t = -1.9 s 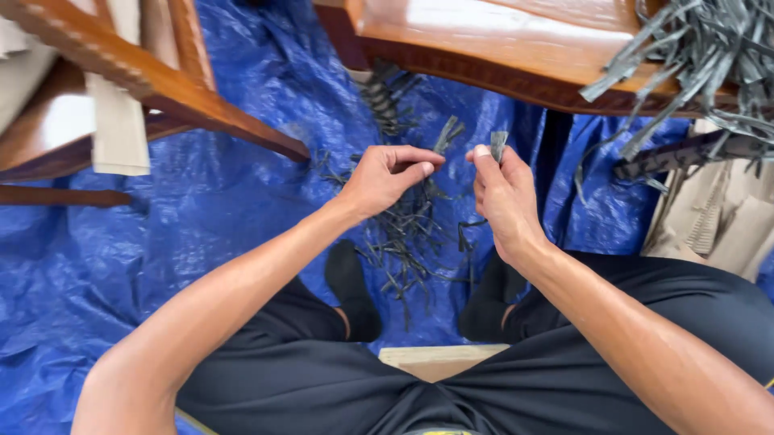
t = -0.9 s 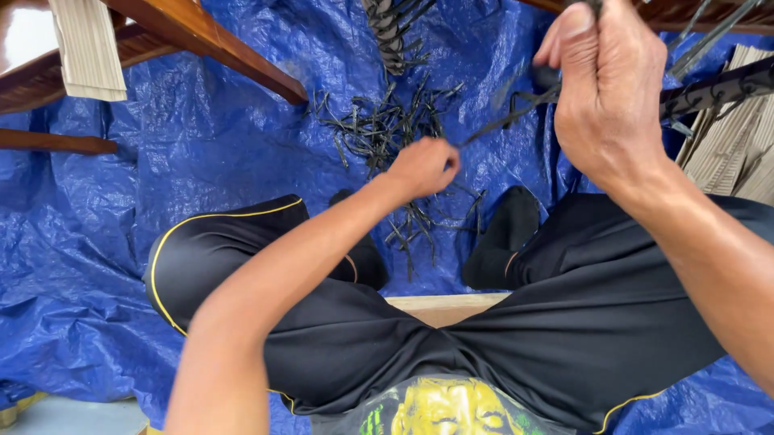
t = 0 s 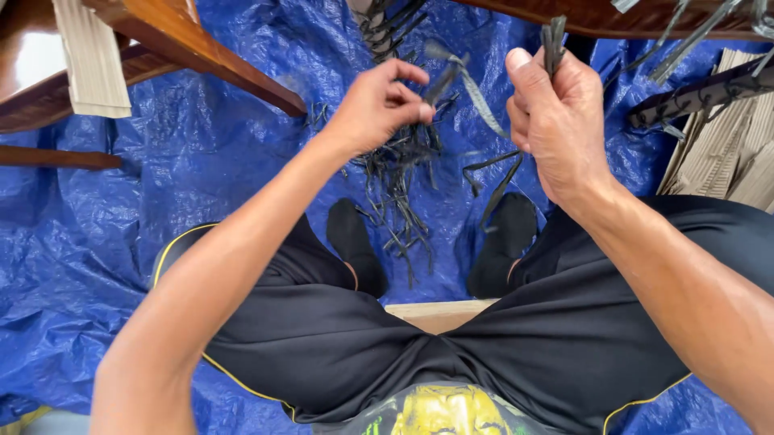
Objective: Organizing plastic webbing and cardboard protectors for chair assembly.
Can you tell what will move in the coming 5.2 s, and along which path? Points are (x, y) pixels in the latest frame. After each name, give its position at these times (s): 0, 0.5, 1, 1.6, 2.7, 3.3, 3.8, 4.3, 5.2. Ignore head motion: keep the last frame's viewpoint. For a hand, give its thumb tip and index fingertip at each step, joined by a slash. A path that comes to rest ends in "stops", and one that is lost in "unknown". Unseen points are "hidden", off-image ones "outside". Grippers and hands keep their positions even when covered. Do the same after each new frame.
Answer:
bundle of dark plastic strips: (547, 73) (502, 58) (484, 44) (531, 32) (542, 65) (494, 110) (498, 77) (482, 74) (512, 75)
dark plastic strip: (445, 80) (434, 77) (444, 67) (488, 95) hidden hidden hidden hidden hidden
dark plastic strip: hidden hidden hidden hidden (437, 140) (430, 103) (436, 117) (435, 114) hidden
left hand: (432, 119)/(426, 95) (432, 95)/(441, 83) (438, 82)/(448, 77) (481, 113)/(480, 99) (431, 115)/(433, 109) (423, 122)/(422, 112) (433, 159)/(440, 148) (476, 168)/(469, 171) (439, 199)/(428, 196)
right hand: (521, 55)/(536, 90) (490, 35)/(469, 64) (467, 43)/(462, 64) (513, 26)/(499, 57) (508, 46)/(524, 83) (490, 73)/(459, 87) (482, 56)/(464, 74) (464, 57)/(448, 81) (507, 18)/(471, 30)

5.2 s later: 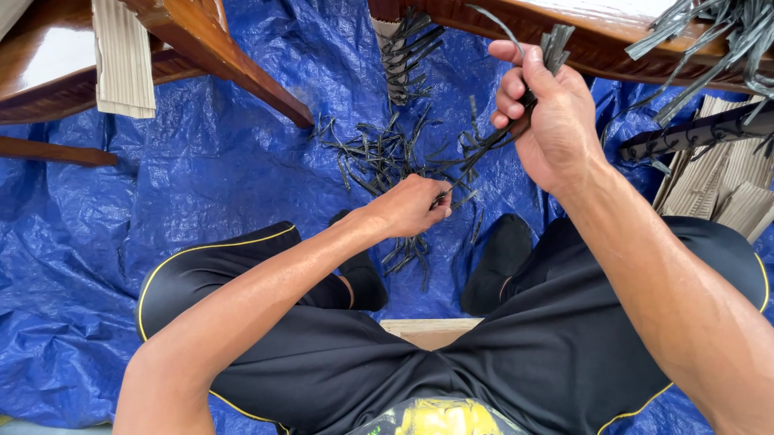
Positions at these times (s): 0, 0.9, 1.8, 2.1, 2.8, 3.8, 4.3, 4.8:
bundle of dark plastic strips: (532, 97) (491, 102) (485, 94) (498, 94) (542, 157) (518, 84) (503, 103) (495, 106)
dark plastic strip: hidden hidden hidden hidden hidden (418, 118) (413, 101) (435, 104)
left hand: (447, 211)/(436, 208) (442, 102)/(438, 111) (443, 66)/(474, 52) (453, 68)/(474, 47) (490, 204)/(501, 183) (422, 79)/(453, 95) (434, 75)/(459, 44) (455, 92)/(469, 62)
right hand: (533, 45)/(496, 52) (481, 92)/(472, 100) (466, 95)/(455, 108) (486, 86)/(472, 102) (578, 30)/(559, 78) (493, 85)/(500, 96) (457, 124)/(465, 105) (462, 118)/(474, 112)

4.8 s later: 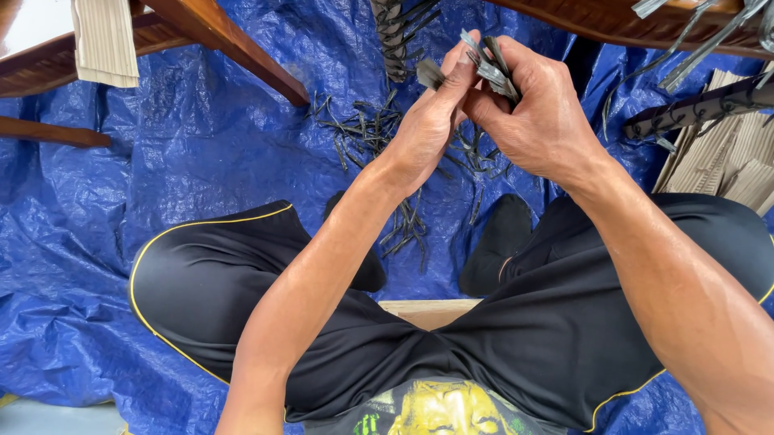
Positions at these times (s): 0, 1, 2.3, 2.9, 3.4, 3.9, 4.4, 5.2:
bundle of dark plastic strips: (498, 77) (540, 43) (569, 110) (605, 101) (608, 101) (601, 105) (633, 149) (562, 80)
left hand: (456, 64)/(471, 33) (523, 124)/(531, 112) (471, 145)/(494, 146) (449, 189)/(433, 212) (467, 153)/(463, 146) (504, 170)/(501, 162) (443, 205)/(447, 195) (462, 100)/(463, 88)
right hand: (463, 91)/(476, 85) (521, 39)/(513, 29) (674, 9)/(686, 74) outside/(755, 66) outside/(756, 62) (767, 3)/(753, 67) (754, 47)/(731, 104) (535, 76)/(538, 86)

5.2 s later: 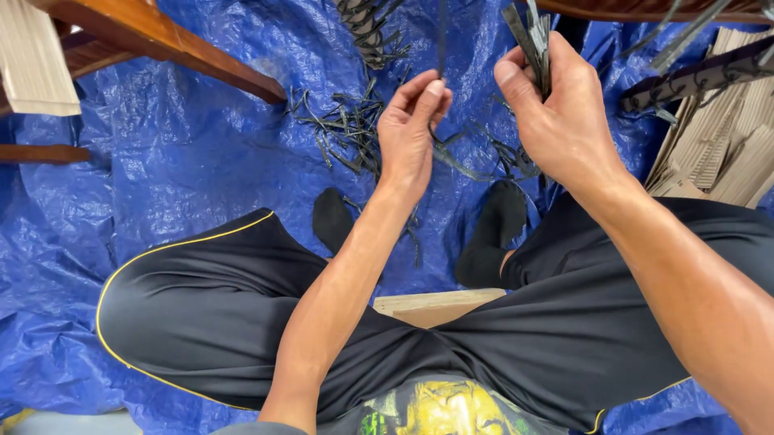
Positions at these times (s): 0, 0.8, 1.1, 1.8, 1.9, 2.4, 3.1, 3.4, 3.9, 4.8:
bundle of dark plastic strips: (535, 66) (523, 85) (516, 92) (491, 88) (488, 84) (507, 91) (514, 97) (530, 101) (532, 98) (524, 128)
dark plastic strip: hidden hidden hidden (418, 82) (425, 87) (447, 85) hidden hidden hidden hidden
left hand: (434, 89)/(434, 75) (345, 123)/(325, 115) (338, 119)/(312, 111) (409, 92)/(407, 79) (420, 99)/(420, 83) (433, 100)/(438, 89) (452, 114)/(464, 106) (468, 130)/(480, 124) (457, 120)/(471, 112) (440, 138)/(450, 135)
right hand: (504, 64)/(509, 74) (521, 57)/(519, 94) (504, 81)/(508, 120) (463, 72)/(470, 92) (454, 85)/(452, 82) (474, 79)/(464, 68) (524, 31)/(506, 81) (551, 19)/(529, 53) (558, 32)/(529, 60) (555, 28)/(533, 39)

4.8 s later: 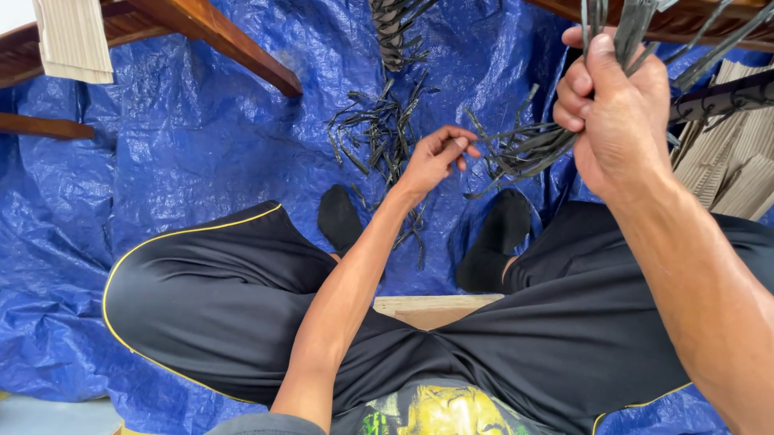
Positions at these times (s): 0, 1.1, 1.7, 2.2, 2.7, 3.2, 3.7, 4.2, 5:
bundle of dark plastic strips: (559, 127) (543, 122) (565, 96) (583, 97) (573, 105) (556, 96) (562, 94) (627, 91) (564, 116)
dark plastic strip: hidden hidden hidden hidden hidden (447, 82) (525, 95) hidden hidden
left hand: (462, 139)/(471, 137) (393, 65)/(395, 60) (513, 158)/(525, 147) (477, 171)/(482, 163) (403, 123)/(394, 106) (446, 88)/(440, 74) (515, 110)/(513, 100) (461, 151)/(461, 145) (459, 121)/(454, 115)
right hand: (601, 33)/(577, 42) (537, 72)/(553, 114) (582, 42)/(536, 52) (601, 23)/(571, 60) (576, 55)/(557, 97) (538, 65)/(531, 92) (537, 63)/(541, 78) (668, 45)/(625, 106) (536, 89)/(548, 111)

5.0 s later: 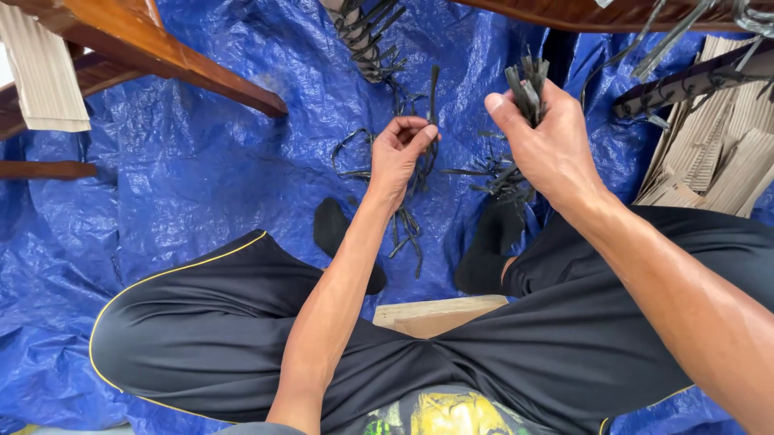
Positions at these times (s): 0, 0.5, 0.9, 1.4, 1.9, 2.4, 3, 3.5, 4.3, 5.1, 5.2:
bundle of dark plastic strips: (524, 121) (508, 113) (556, 88) (577, 104) (503, 108) (501, 113) (499, 136) (520, 120) (553, 111) (504, 110) (491, 108)
dark plastic strip: (432, 121) (470, 128) hidden hidden hidden hidden hidden hidden hidden hidden hidden
left hand: (432, 130)/(428, 125) (459, 143)/(459, 125) (466, 160)/(474, 150) (378, 114)/(378, 108) (460, 101)/(466, 87) (440, 124)/(439, 114) (396, 128)/(397, 118) (479, 158)/(485, 141) (440, 122)/(433, 108) (419, 97)/(425, 86) (424, 108)/(431, 96)
right hand: (492, 98)/(509, 117) (488, 87)/(487, 113) (567, 47)/(544, 79) (655, 33)/(620, 58) (459, 118)/(483, 94) (479, 95)/(495, 111) (473, 98)/(497, 133) (513, 72)/(481, 89) (549, 64)/(526, 97) (479, 77)/(478, 96) (457, 88)/(461, 93)

